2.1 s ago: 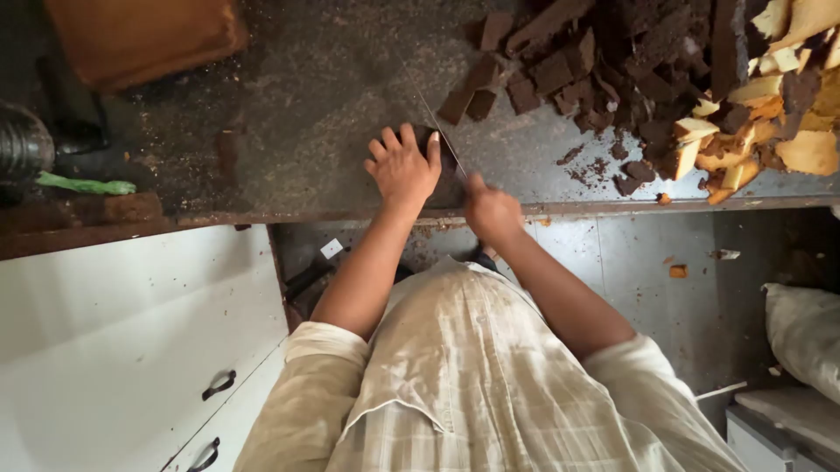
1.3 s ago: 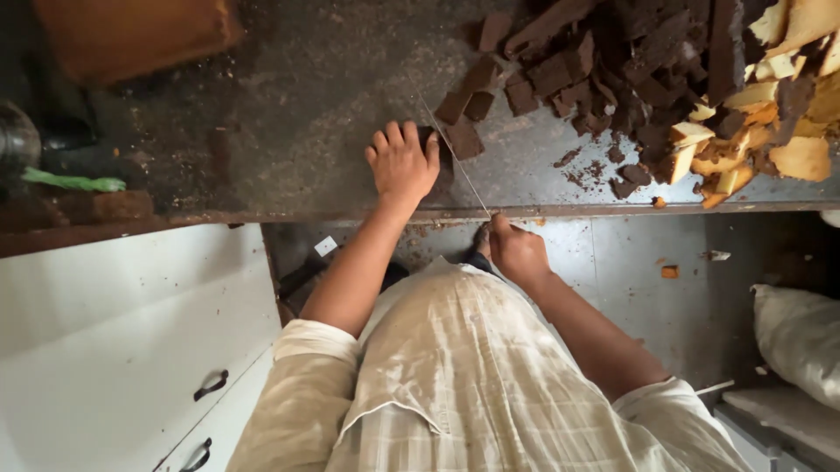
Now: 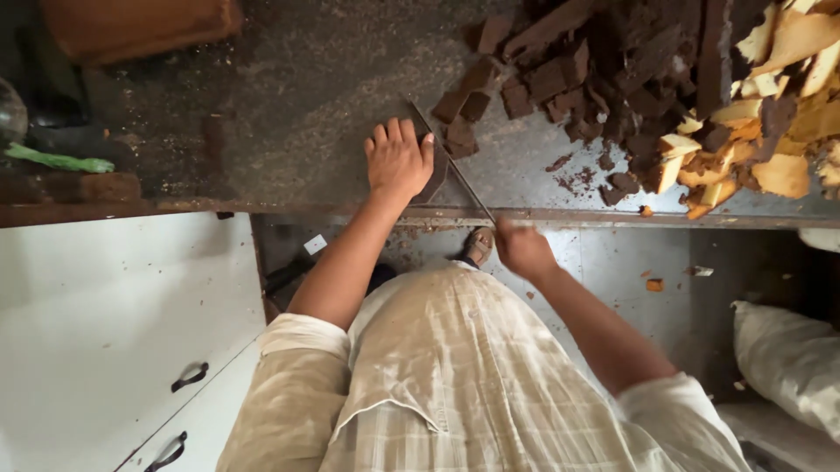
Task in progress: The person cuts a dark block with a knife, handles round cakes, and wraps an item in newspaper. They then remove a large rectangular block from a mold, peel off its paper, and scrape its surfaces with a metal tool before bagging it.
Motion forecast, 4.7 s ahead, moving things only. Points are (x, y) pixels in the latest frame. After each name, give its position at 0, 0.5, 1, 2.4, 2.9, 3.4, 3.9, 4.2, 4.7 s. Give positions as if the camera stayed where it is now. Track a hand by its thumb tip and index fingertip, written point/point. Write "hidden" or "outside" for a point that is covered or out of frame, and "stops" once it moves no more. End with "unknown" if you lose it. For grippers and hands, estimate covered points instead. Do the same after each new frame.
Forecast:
long knife with wooden handle: (462, 178) (454, 164) (469, 189) (445, 171) (468, 181) (448, 167) (460, 171) (451, 172) (469, 194)
round dark chocolate cake: (415, 163) (416, 168) (415, 168) (415, 180) stops
left hand: (432, 137)/(409, 131) (430, 144)/(411, 139) (434, 145)/(416, 138) (429, 156)/(401, 154) (444, 162)/(426, 146) (432, 153)/(414, 150) (441, 158)/(425, 149) (431, 151)/(414, 147) (442, 159)/(426, 147)
right hand: (496, 235)/(501, 222) (488, 221)/(492, 220) (501, 244)/(504, 232) (475, 218)/(478, 211) (492, 234)/(497, 227) (481, 219)/(486, 212) (486, 229)/(491, 223) (489, 231)/(491, 225) (498, 242)/(503, 238)

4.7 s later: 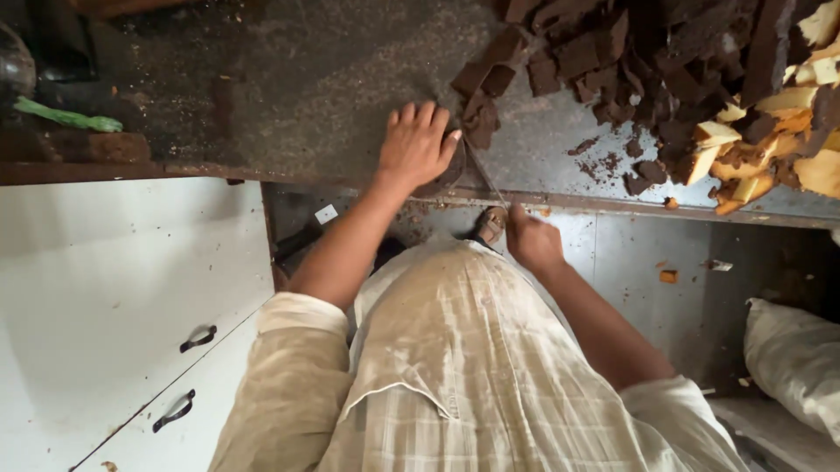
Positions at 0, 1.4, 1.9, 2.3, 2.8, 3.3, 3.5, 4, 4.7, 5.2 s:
long knife with wooden handle: (483, 173) (453, 127) (476, 159) (452, 126) (463, 147) (466, 149) (477, 162) (447, 131) (457, 148) (470, 162)
left hand: (457, 135)/(441, 122) (449, 127)/(429, 121) (452, 133)/(433, 122) (449, 129)/(432, 123) (446, 134)/(426, 117) (447, 133)/(428, 123) (446, 135)/(425, 127) (439, 132)/(415, 132) (440, 132)/(421, 129) (445, 138)/(414, 108)
right hand: (509, 226)/(515, 221) (480, 184)/(486, 178) (498, 206)/(504, 202) (480, 185)/(482, 170) (496, 204)/(500, 200) (496, 202)/(500, 193) (509, 220)/(515, 214) (478, 187)/(483, 178) (490, 219)/(494, 214) (501, 222)/(506, 217)

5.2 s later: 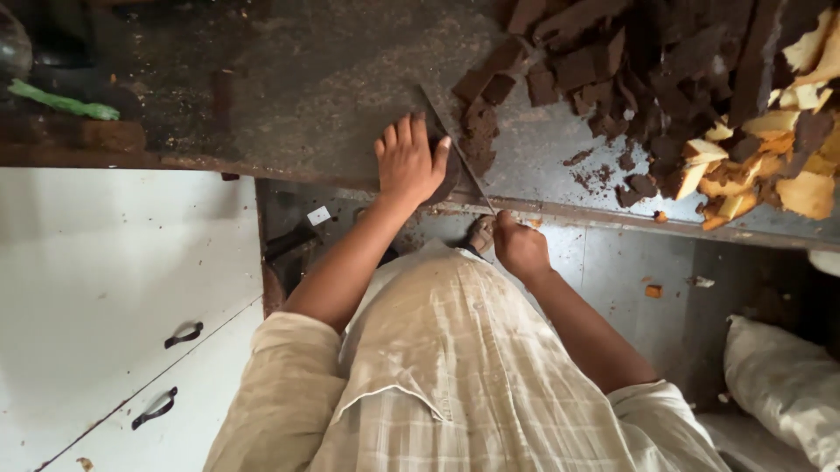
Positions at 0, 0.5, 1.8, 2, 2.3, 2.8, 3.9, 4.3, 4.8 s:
long knife with wooden handle: (469, 168) (464, 168) (445, 136) (435, 115) (456, 159) (458, 156) (461, 155) (452, 133) (461, 155)
round dark chocolate cake: (424, 163) (415, 167) (402, 130) (403, 130) (397, 133) (416, 144) (417, 147) (416, 148) (420, 155)
left hand: (447, 142)/(418, 112) (445, 200)/(437, 143) (418, 107)/(405, 90) (420, 110)/(408, 92) (421, 108)/(407, 92) (435, 119)/(410, 95) (438, 122)/(418, 113) (437, 120)/(416, 111) (445, 136)/(422, 113)
right hand: (497, 229)/(502, 224) (485, 220)/(490, 216) (476, 193)/(477, 173) (467, 172)/(465, 148) (484, 219)/(488, 195) (479, 212)/(479, 193) (481, 205)/(485, 200) (476, 189)/(482, 176) (482, 217)/(490, 209)

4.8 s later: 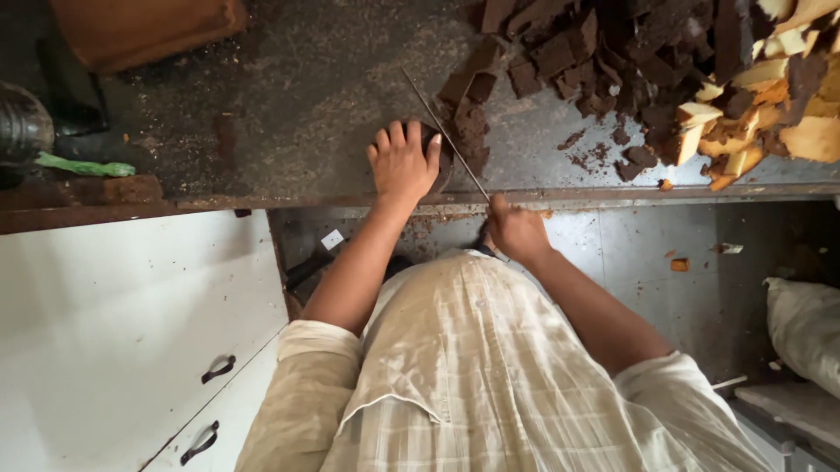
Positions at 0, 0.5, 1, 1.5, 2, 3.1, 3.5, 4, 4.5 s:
long knife with wooden handle: (458, 155) (471, 176) (450, 145) (463, 150) (448, 150) (456, 147) (434, 131) (451, 134) (468, 178)
left hand: (439, 138)/(414, 120) (434, 140)/(410, 127) (439, 141)/(418, 136) (434, 149)/(403, 124) (432, 215)/(428, 139) (433, 144)/(407, 105) (429, 142)/(401, 105) (441, 146)/(407, 104) (437, 143)/(408, 105)
right hand: (488, 211)/(495, 202) (498, 222)/(504, 210) (478, 196)/(485, 184) (493, 204)/(500, 197) (480, 206)/(486, 197) (479, 193)/(489, 213) (458, 169)/(471, 182) (470, 176)/(476, 194) (486, 217)/(492, 234)

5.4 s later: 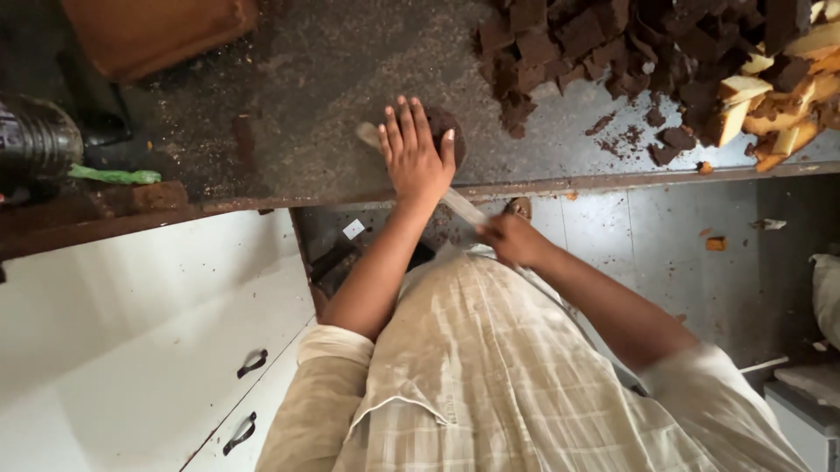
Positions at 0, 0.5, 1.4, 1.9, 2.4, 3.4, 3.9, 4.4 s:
long knife with wooden handle: (453, 199) (497, 140) (469, 158) (445, 166) (447, 205) (553, 58) (368, 365) outside
round dark chocolate cake: (427, 142) (427, 142) (442, 138) (437, 138) (428, 129) (417, 170) (495, 460) outside
left hand: (450, 133)/(414, 99) (425, 125)/(384, 86) (464, 161)/(450, 107) (464, 159)/(446, 107) (460, 145)/(437, 92) (426, 177)/(391, 146) outside/(451, 456) outside
right hand: (477, 229)/(481, 241) (525, 201)/(531, 208) (485, 194)/(490, 210) (454, 201)/(464, 219) (453, 229)/(462, 246) (559, 162)/(566, 172) (449, 399)/(456, 384) outside

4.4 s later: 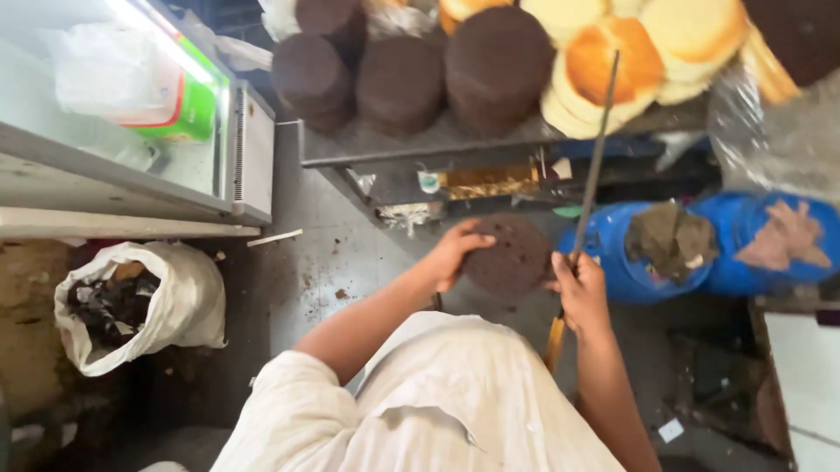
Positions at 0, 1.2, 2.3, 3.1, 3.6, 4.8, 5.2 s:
long knife with wooden handle: (587, 203) (481, 105) (537, 12) (537, 12) (537, 12) (537, 12) hidden
round dark chocolate cake: (507, 257) (308, 1) (308, 1) (308, 1) (308, 1) hidden hidden
left hand: (490, 237)/(494, 221) (339, 88)/(345, 66) (338, 202)/(370, 190) (26, 113)/(103, 99) outside outside outside
right hand: (559, 255)/(563, 269) (427, 105)/(436, 111) (291, 252)/(333, 207) (196, 181)/(220, 132) outside outside outside

